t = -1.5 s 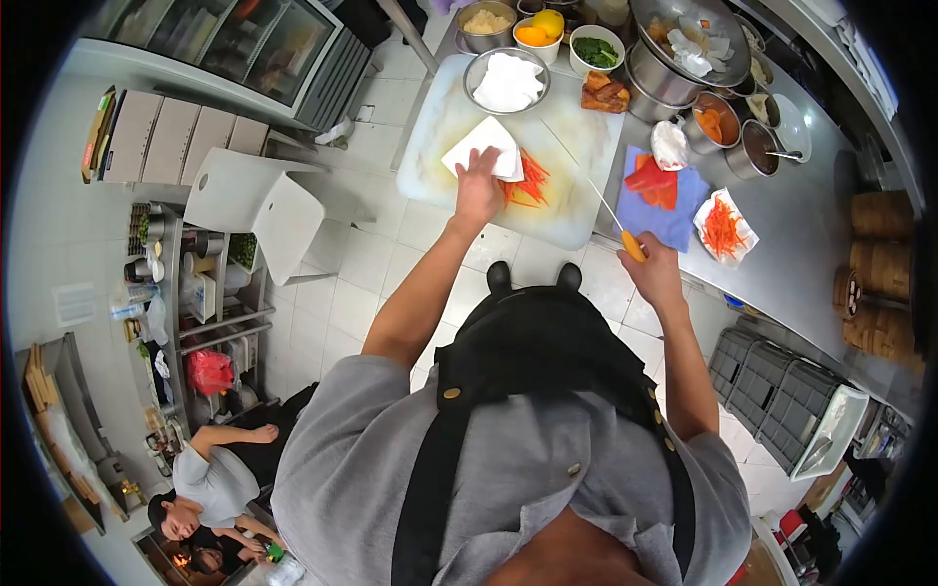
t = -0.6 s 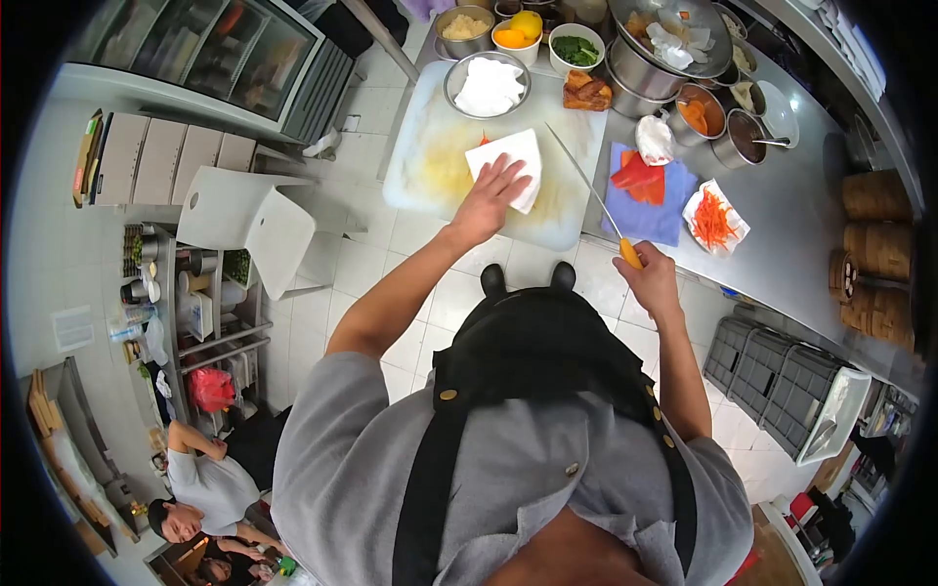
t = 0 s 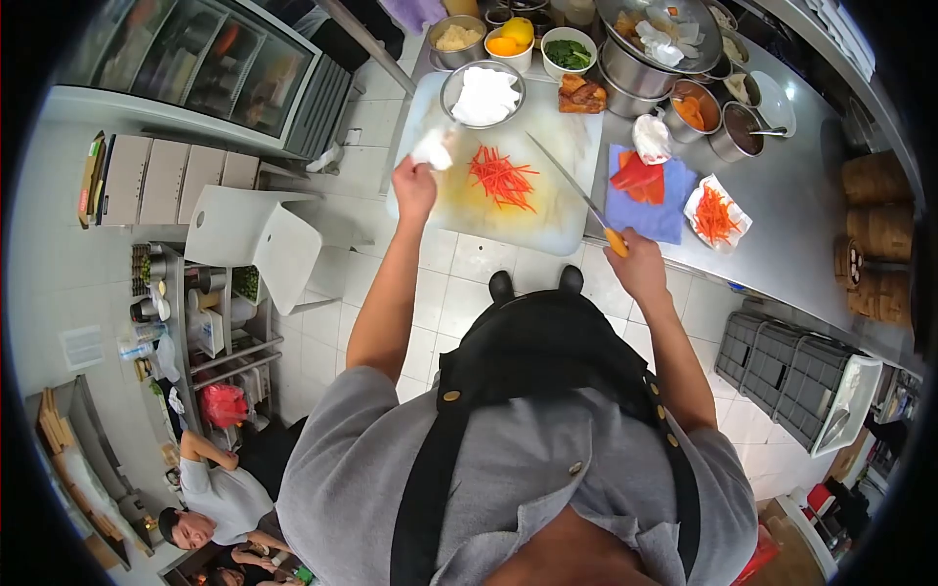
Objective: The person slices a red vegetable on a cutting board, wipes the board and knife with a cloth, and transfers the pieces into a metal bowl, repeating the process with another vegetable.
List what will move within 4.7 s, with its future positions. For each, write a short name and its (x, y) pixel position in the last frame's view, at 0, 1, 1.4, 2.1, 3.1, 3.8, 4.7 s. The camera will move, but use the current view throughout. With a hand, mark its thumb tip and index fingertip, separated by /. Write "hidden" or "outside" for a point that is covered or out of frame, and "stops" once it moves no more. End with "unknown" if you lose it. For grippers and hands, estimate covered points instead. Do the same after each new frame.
white paper towel: (432, 149) (470, 161) (430, 169) (463, 174) (467, 154) (493, 101) (446, 64)
orange-handled knife: (583, 198) (574, 206) (556, 209) (595, 217) (583, 217) (558, 197) (576, 162)
bunch of thin red vegetable strips: (501, 179) (501, 179) (501, 179) (501, 179) (533, 173) (523, 147) (485, 95)
left hand: (426, 164)/(433, 141) (481, 180)/(494, 156) (435, 186)/(431, 158) (467, 186)/(464, 173) (483, 164)/(478, 154) (519, 126)/(511, 110) (453, 73)/(455, 65)
right hand: (606, 245)/(620, 235) (591, 254)/(606, 246) (585, 253)/(598, 242) (613, 248)/(611, 258) (597, 248)/(605, 258) (564, 212)/(574, 231) (594, 185)/(606, 184)

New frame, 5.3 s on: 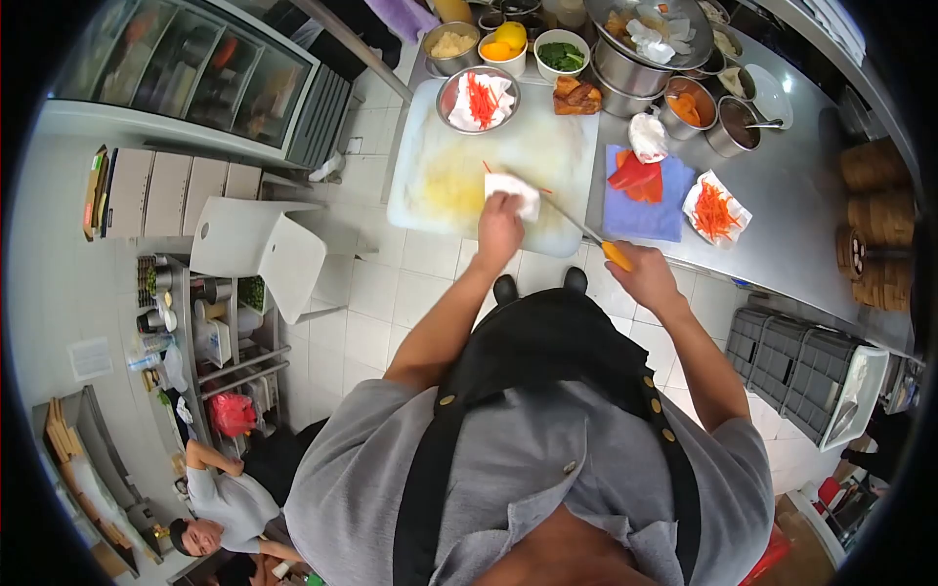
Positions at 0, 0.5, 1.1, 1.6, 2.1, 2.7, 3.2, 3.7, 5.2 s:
white paper towel: (513, 192) (472, 155) (460, 162) (433, 76) (414, 189) stops
orange-handled knife: (569, 218) (572, 232) (560, 217) (592, 181) (579, 164) (559, 146) stops
paper-lined metal bowl: (479, 100) (479, 100) (479, 100) (479, 100) (479, 100) (482, 99) (483, 101) (481, 101) (489, 133)
bunch of thin red vegetable strips: (481, 100) (481, 100) (481, 100) (481, 100) (481, 100) (490, 99) (488, 109) (489, 102) (474, 139)
left hand: (512, 211)/(519, 195) (476, 168)/(479, 152) (450, 188)/(462, 147) (431, 90)/(436, 68) (411, 149)/(385, 135) (479, 100)/(472, 93) (479, 95)/(477, 91) (490, 117)/(498, 99) (466, 152)/(458, 147)
right hand: (611, 262)/(615, 246) (593, 266)/(595, 276) (587, 246)/(587, 259) (617, 236)/(628, 222) (589, 206)/(606, 181) (485, 168)/(497, 140) (505, 194)/(505, 190) (544, 200)/(536, 195) (470, 142)/(473, 133)

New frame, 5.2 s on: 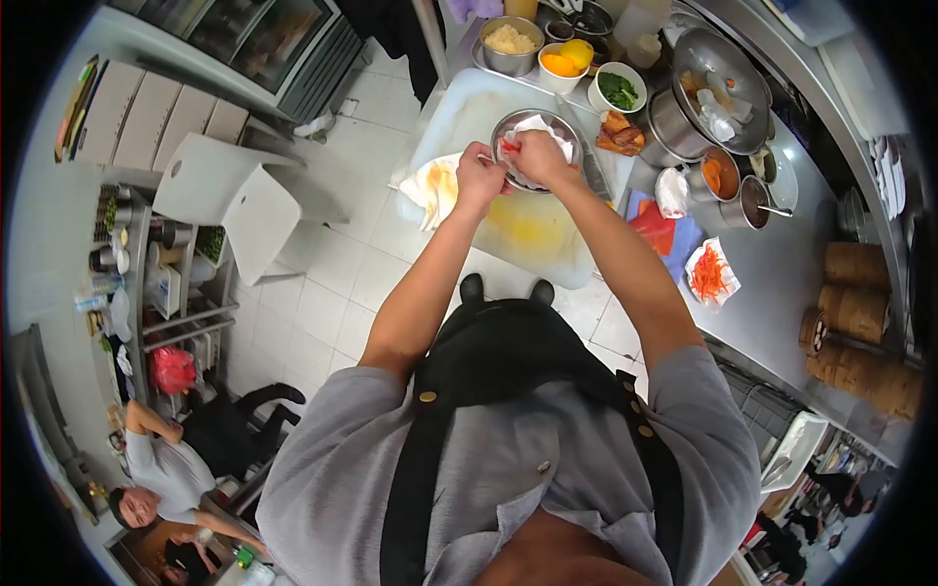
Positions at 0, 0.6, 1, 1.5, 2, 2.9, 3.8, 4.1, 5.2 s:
bunch of thin red vegetable strips: (510, 146) (530, 163) (529, 167) (532, 171) (532, 169) (540, 179) (538, 172) (540, 169) (541, 182)
left hand: (504, 161)/(496, 153) (504, 151)/(487, 133) (505, 146)/(492, 133) (502, 148)/(495, 134) (500, 150)/(495, 142) (547, 144)/(535, 105) (518, 139)/(509, 127) (517, 146)/(506, 136) (541, 162)/(555, 136)
right hand: (507, 150)/(511, 141) (556, 150)/(559, 149) (550, 150)/(551, 144) (545, 130)/(537, 125) (539, 138)/(531, 133) (557, 182)/(563, 170) (553, 156)/(557, 147) (570, 168)/(565, 157) (555, 159)/(555, 155)

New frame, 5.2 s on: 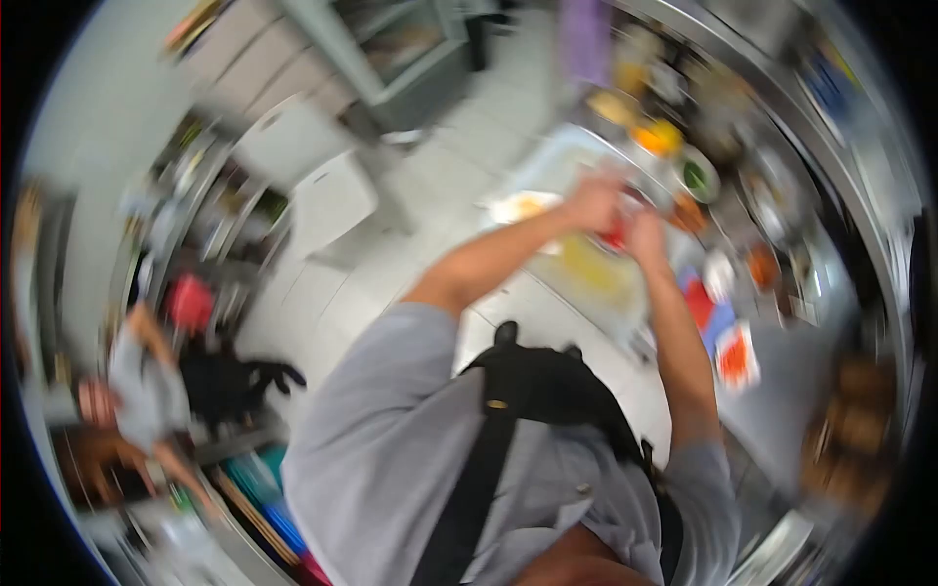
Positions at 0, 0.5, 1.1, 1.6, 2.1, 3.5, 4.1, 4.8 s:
white paper towel: (525, 208) (525, 208) (525, 208) (525, 208) (525, 208) (525, 208) (543, 170) (578, 259)
paper-lined metal bowl: (621, 220) (617, 202) (620, 191) stops
bunch of thin red vegetable strips: (614, 234) (607, 219) (615, 197) stops
flat red vegetable slab: (698, 302) (698, 302) (698, 302) (698, 302) (698, 302) (588, 265) (576, 257) (576, 257)
left hand: (618, 217)/(634, 199) (594, 197)/(580, 186) outside unknown
right hand: (629, 219)/(629, 216) (616, 197)/(615, 181) unknown

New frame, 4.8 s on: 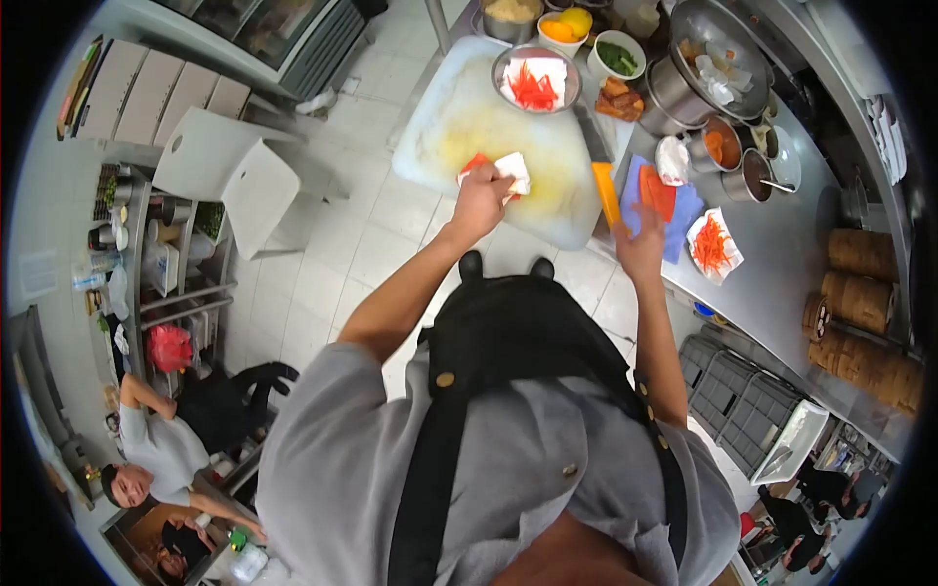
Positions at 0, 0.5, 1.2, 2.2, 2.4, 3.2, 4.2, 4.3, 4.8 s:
white paper towel: (507, 174) (473, 95) (459, 105) stops
orange-handled knife: (598, 151) (596, 152) (578, 210) (561, 219) (550, 207) (543, 204) (540, 208) (538, 206) (545, 220)
flat red vegetable slab: (478, 164) (478, 164) (499, 185) (474, 196) (470, 196) (466, 198) stops
left hand: (510, 185)/(514, 179) (469, 106)/(473, 90) (503, 194)/(514, 171) (501, 195)/(515, 173) (500, 195)/(513, 173) (499, 197)/(511, 173) (499, 191)/(506, 169) stops
right hand: (618, 221)/(634, 202) (590, 202)/(606, 180) (608, 259)/(616, 242) (582, 252)/(591, 243) (571, 237)/(582, 227) (565, 232)/(575, 223) (560, 240)/(570, 229) (561, 237)/(570, 226) (562, 249)/(573, 237)

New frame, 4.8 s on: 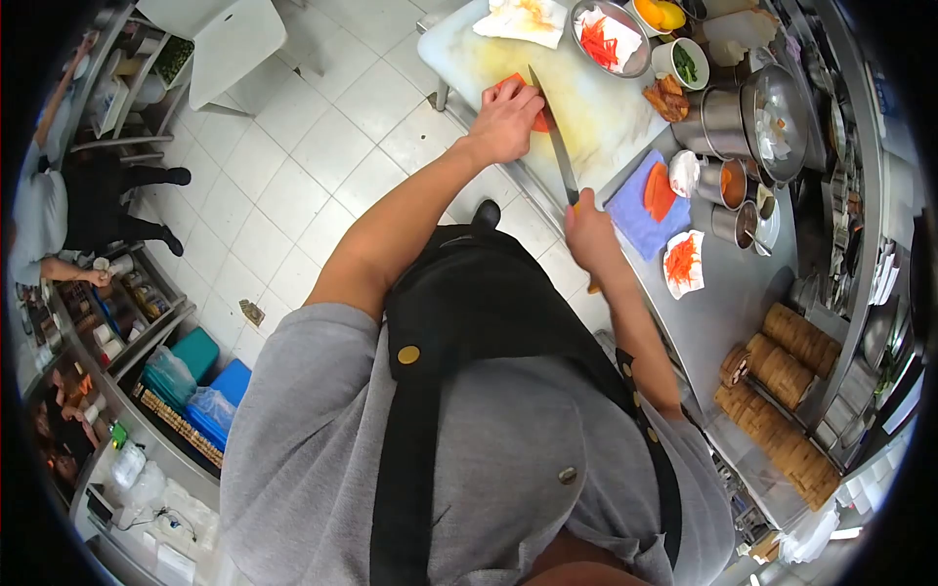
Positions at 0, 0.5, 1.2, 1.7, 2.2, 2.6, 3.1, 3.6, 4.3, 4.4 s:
orange-handled knife: (566, 166) (556, 151) (557, 163) (549, 146) (555, 148) (551, 155) (548, 145) (553, 150) (574, 156) (571, 157)
right hand: (568, 201)/(582, 194) (556, 188)/(570, 182) (556, 200)/(571, 197) (546, 182)/(561, 177) (557, 186)/(572, 183) (549, 192)/(562, 189) (545, 179)/(560, 174) (555, 182)/(572, 179) (574, 193)/(587, 189) (572, 193)/(586, 189)

